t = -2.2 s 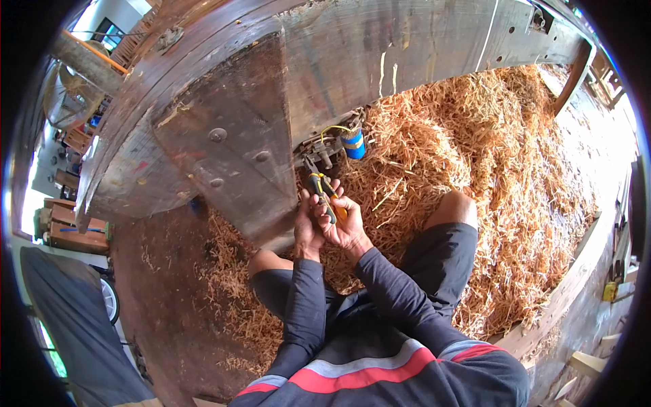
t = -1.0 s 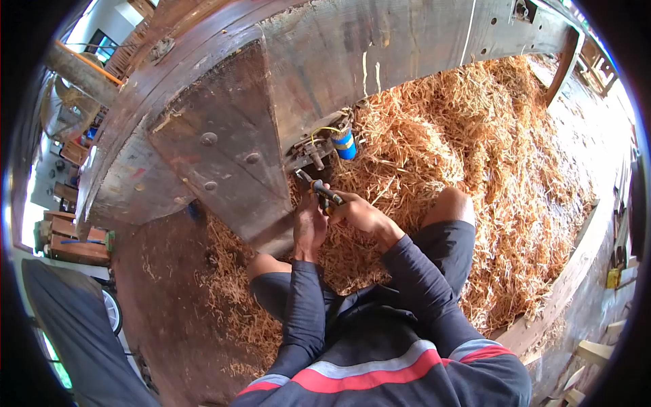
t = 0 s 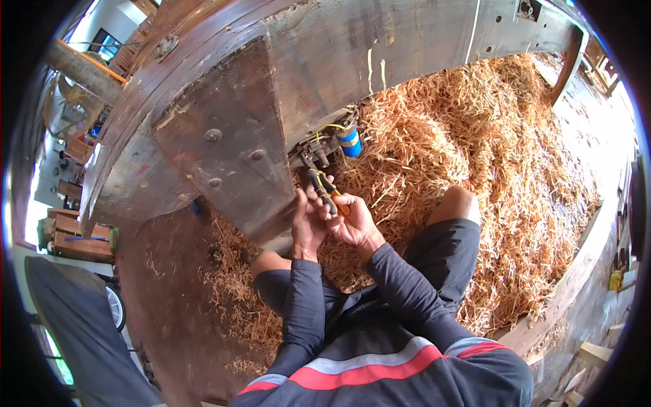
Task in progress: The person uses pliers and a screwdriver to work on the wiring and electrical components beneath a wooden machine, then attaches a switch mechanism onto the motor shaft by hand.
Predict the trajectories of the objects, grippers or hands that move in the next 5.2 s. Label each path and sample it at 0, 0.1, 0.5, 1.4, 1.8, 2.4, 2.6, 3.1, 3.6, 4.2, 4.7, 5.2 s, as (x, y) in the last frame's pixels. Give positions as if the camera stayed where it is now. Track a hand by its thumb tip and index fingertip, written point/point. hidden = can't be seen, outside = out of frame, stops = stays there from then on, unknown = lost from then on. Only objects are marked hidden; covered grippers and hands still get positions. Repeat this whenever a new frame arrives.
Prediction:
pliers with black and yellow handles: (319, 182) (317, 185) (321, 183) (396, 188) (389, 197) (386, 195) (384, 194) (388, 193) (386, 194) (388, 197) (330, 190) (320, 179)
left hand: (295, 194)/(325, 181) (302, 192)/(325, 181) (309, 189)/(320, 179) (303, 159)/(308, 166) (307, 156)/(305, 156) (308, 151)/(303, 153) (308, 153)/(308, 153) (304, 157)/(298, 157) (307, 156)/(305, 158) (301, 154)/(301, 159) (312, 190)/(318, 186) (314, 180)/(319, 177)
right hand: (339, 201)/(317, 192) (332, 216)/(310, 203) (329, 216)/(320, 191) (403, 215)/(395, 195) (397, 221)/(386, 197) (395, 222)/(385, 203) (394, 222)/(383, 200) (396, 221)/(386, 198) (397, 221)/(386, 201) (397, 221)/(388, 201) (343, 222)/(334, 194) (326, 203)/(320, 183)

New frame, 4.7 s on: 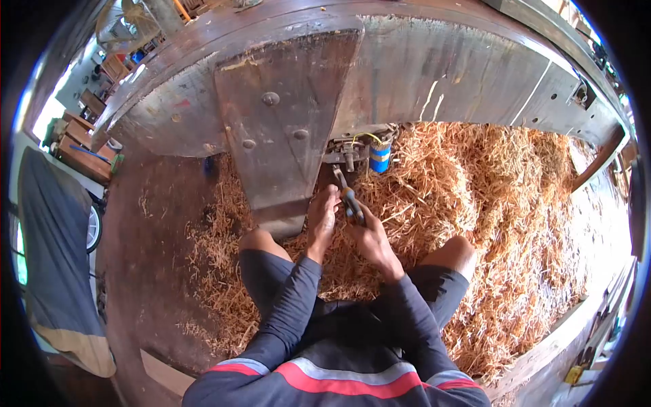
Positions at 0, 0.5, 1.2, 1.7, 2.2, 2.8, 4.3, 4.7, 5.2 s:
pliers with black and yellow handles: (348, 194) (342, 180) (340, 179) (340, 179) (336, 178) (343, 185) (382, 216) stops
left hand: (331, 188)/(337, 187) (337, 179)/(341, 178) (329, 209)/(324, 191) (339, 185)/(340, 180) (332, 185)/(337, 181) (339, 191)/(334, 185) (331, 152)/(332, 160) (334, 152)/(330, 156) (330, 158)/(333, 162)
right hand: (349, 227)/(350, 199) (340, 205)/(341, 184) (345, 209)/(330, 189) (336, 213)/(344, 183) (333, 201)/(347, 179) (338, 220)/(345, 185) (386, 250)/(379, 220) (385, 248)/(379, 214) (384, 246)/(381, 214)

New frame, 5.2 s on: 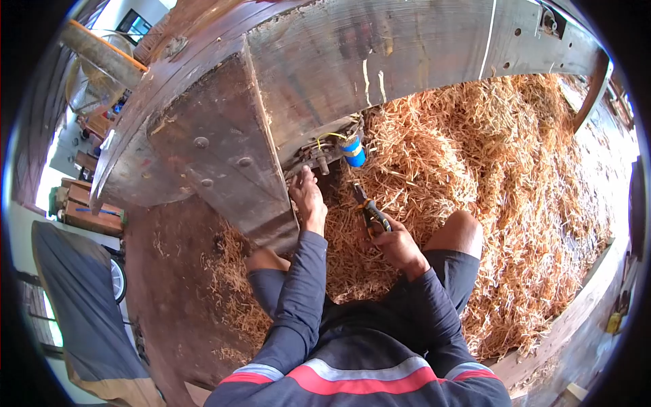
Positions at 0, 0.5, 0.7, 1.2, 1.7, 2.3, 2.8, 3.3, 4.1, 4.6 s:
pliers with black and yellow handles: (368, 207) (377, 198) (377, 195) (377, 197) (379, 196) (377, 196) (378, 195) (377, 195) (320, 188) (312, 185)
left hand: (304, 166)/(309, 169) (302, 160)/(303, 162) (303, 157)/(303, 162) (303, 168)/(307, 170) (301, 158)/(304, 163) (308, 164)/(302, 165) (306, 160)/(306, 164) (307, 163)/(309, 168) (314, 191)/(315, 184) (306, 190)/(312, 185)
right hand: (374, 242)/(366, 210) (382, 233)/(374, 204) (381, 230)/(373, 202) (381, 233)/(374, 200) (385, 233)/(376, 200) (382, 233)/(374, 203) (384, 233)/(375, 202) (383, 232)/(376, 199) (324, 217)/(326, 190) (317, 214)/(320, 187)

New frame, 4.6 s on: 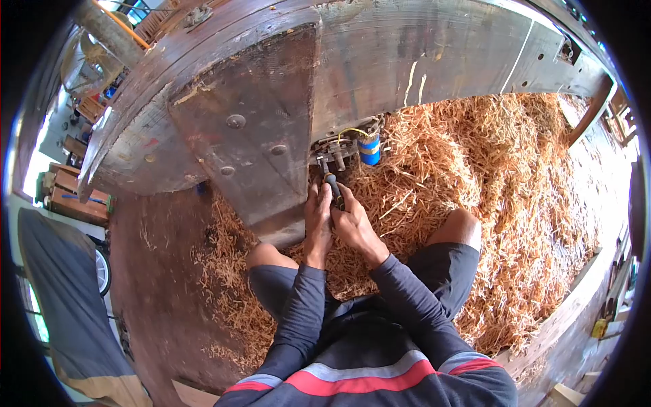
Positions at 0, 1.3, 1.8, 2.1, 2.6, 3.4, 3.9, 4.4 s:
pliers with black and yellow handles: (331, 180) (331, 183) (329, 180) (330, 182) (333, 182) (337, 186) (366, 185) (365, 175)
left hand: (325, 186)/(330, 181) (332, 206)/(325, 198) (322, 209)/(322, 202) (316, 211)/(314, 198) (323, 212)/(322, 203) (323, 208)/(320, 199) (323, 154)/(311, 160) (326, 167)/(325, 168)
right hand: (334, 211)/(337, 183) (330, 209)/(339, 185) (330, 207)/(335, 183) (339, 204)/(325, 184) (334, 212)/(340, 180) (341, 223)/(337, 191) (367, 219)/(375, 184) (370, 205)/(375, 171)

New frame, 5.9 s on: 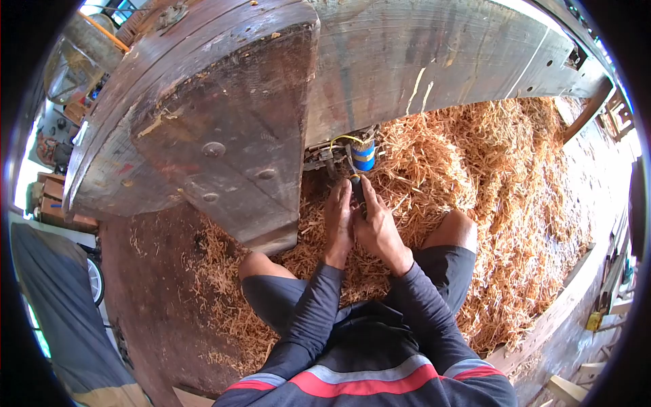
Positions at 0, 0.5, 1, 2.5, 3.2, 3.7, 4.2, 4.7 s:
left hand: (345, 183)/(353, 179) (347, 182)/(347, 174) (358, 184)/(361, 180) (359, 185)/(362, 180) (349, 186)/(349, 180) (354, 185)/(352, 184) (360, 194)/(359, 185) (356, 189)/(358, 182)
right hand: (362, 211)/(365, 176) (358, 211)/(362, 177) (371, 197)/(360, 186) (355, 216)/(385, 179) (349, 219)/(358, 196) (375, 205)/(348, 196) (361, 214)/(369, 188) (356, 205)/(369, 185)

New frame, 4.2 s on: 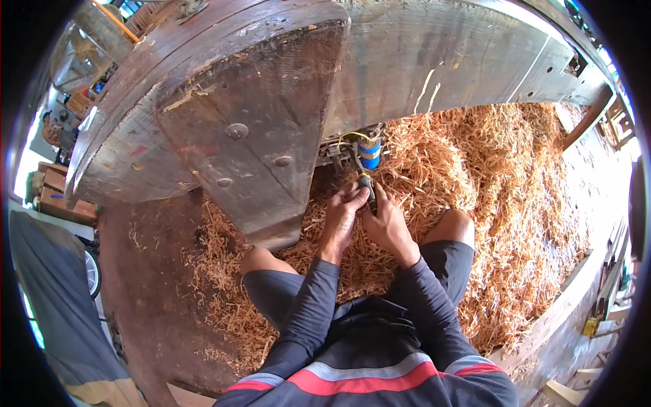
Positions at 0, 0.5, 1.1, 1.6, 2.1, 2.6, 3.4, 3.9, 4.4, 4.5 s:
left hand: (365, 189)/(365, 182) (363, 185)/(364, 179) (360, 185)/(357, 187) (371, 184)/(349, 178) (372, 192)/(350, 182) (369, 189)/(367, 181) (365, 182)/(359, 180) (375, 181)/(360, 177) (384, 184)/(368, 176) (380, 186)/(366, 182)
right hand: (366, 210)/(374, 185) (361, 201)/(374, 182) (362, 203)/(360, 188) (369, 196)/(361, 195) (370, 204)/(357, 194) (372, 208)/(377, 176) (367, 201)/(359, 185) (370, 197)/(363, 189) (380, 191)/(371, 187) (390, 190)/(374, 185)

